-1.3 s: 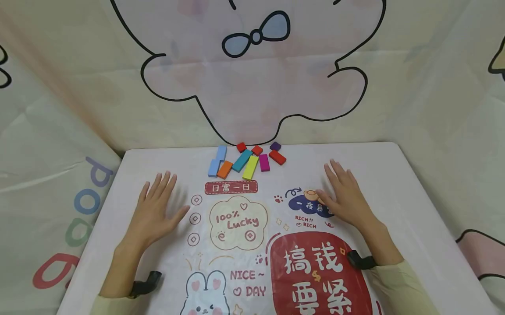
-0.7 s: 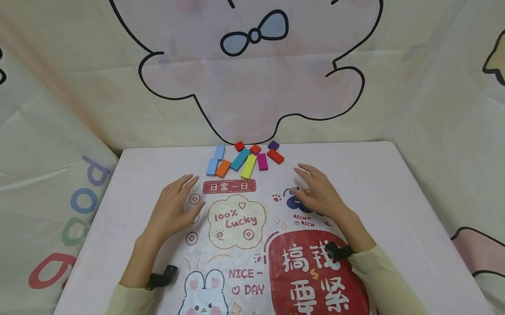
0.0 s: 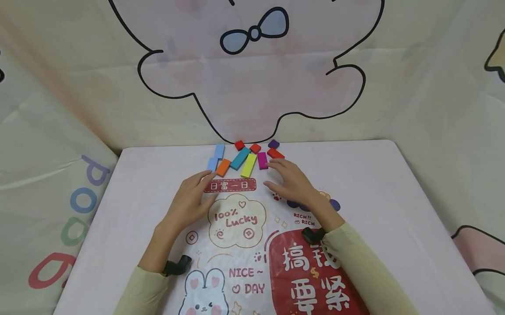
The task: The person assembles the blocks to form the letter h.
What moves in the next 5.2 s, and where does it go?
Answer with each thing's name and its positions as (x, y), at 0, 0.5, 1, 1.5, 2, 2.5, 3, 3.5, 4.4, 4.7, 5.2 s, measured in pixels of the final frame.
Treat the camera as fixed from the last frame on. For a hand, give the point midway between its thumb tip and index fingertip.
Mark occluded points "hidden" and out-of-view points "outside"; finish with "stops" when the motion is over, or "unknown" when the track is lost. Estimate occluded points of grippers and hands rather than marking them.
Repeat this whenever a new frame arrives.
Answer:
long teal block: (240, 158) (240, 158) (240, 158) (243, 156) (243, 156) (244, 158) (235, 173) (226, 199) (225, 206) (223, 206) (224, 211)
left hand: (219, 185) (234, 168) (244, 161) (246, 158) (244, 161) (245, 161) (236, 175) (232, 199) (232, 207) (231, 207) (231, 212)
right hand: (269, 175) (255, 169) (247, 169) (247, 168) (247, 169) stops

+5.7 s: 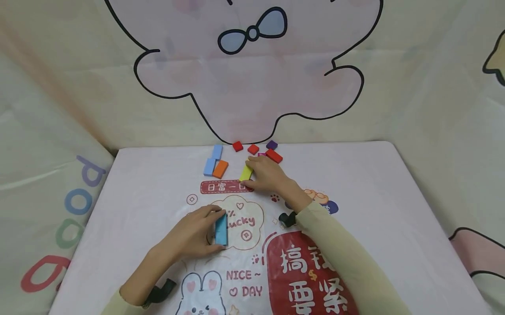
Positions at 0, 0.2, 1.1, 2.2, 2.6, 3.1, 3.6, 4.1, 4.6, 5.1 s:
long teal block: (221, 229) (221, 236) (224, 249) stops
long yellow block: (247, 171) (247, 172) (245, 175) (231, 197) (229, 204) (227, 211) (226, 214) stops
left hand: (228, 231) (229, 237) (231, 252) (233, 254) (233, 256) stops
right hand: (245, 174) (246, 174) (244, 178) (230, 203) (229, 210) (227, 216) stops

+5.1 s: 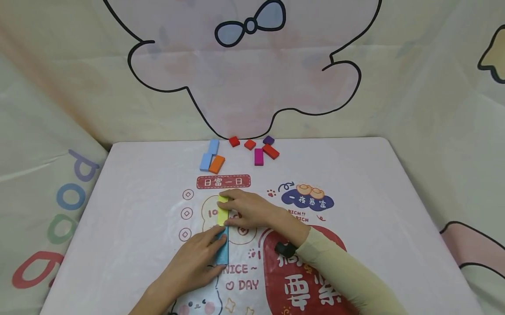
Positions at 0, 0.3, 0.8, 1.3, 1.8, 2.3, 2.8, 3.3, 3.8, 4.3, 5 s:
left hand: (230, 254) (231, 255) (232, 256) (232, 256) (231, 246) (230, 239) stops
right hand: (223, 215) (223, 216) (222, 217) (223, 217) (222, 215) (223, 209) (223, 196) (219, 186) (214, 176) (208, 168) (203, 164)

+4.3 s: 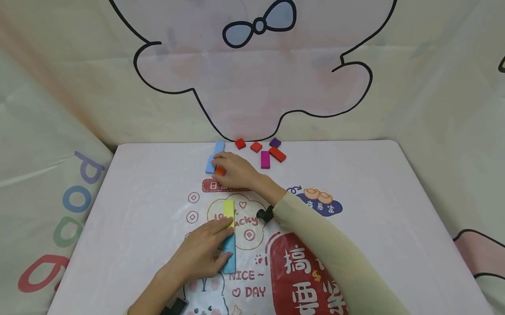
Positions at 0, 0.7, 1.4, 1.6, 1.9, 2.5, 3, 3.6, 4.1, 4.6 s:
light blue block: (211, 164) (211, 165) (210, 167) (209, 169) (211, 177) (224, 189) (228, 191) stops
right hand: (214, 171) (209, 166) (208, 169) (207, 171) (210, 179) (222, 192) (227, 193) stops

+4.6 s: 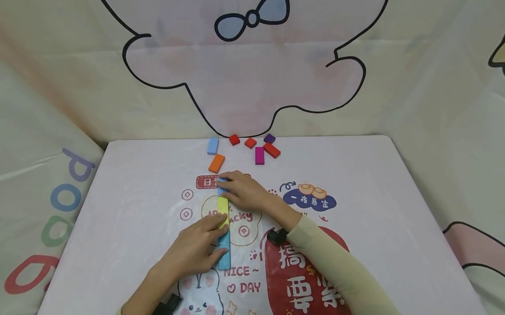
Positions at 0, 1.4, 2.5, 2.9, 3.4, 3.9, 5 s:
right hand: (221, 191) (222, 192) (218, 179) (217, 167) (214, 153) (210, 148) (216, 152)

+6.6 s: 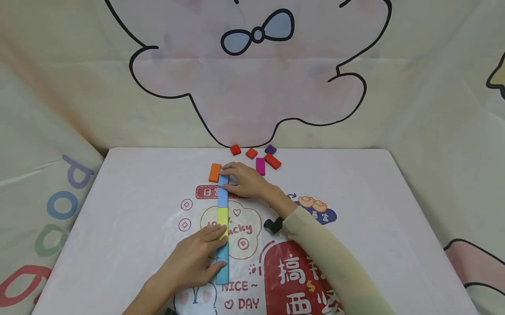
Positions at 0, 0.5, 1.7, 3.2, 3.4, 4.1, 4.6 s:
right hand: (223, 182) (222, 183) (222, 184) (221, 182) (219, 176) (210, 176) (211, 174)

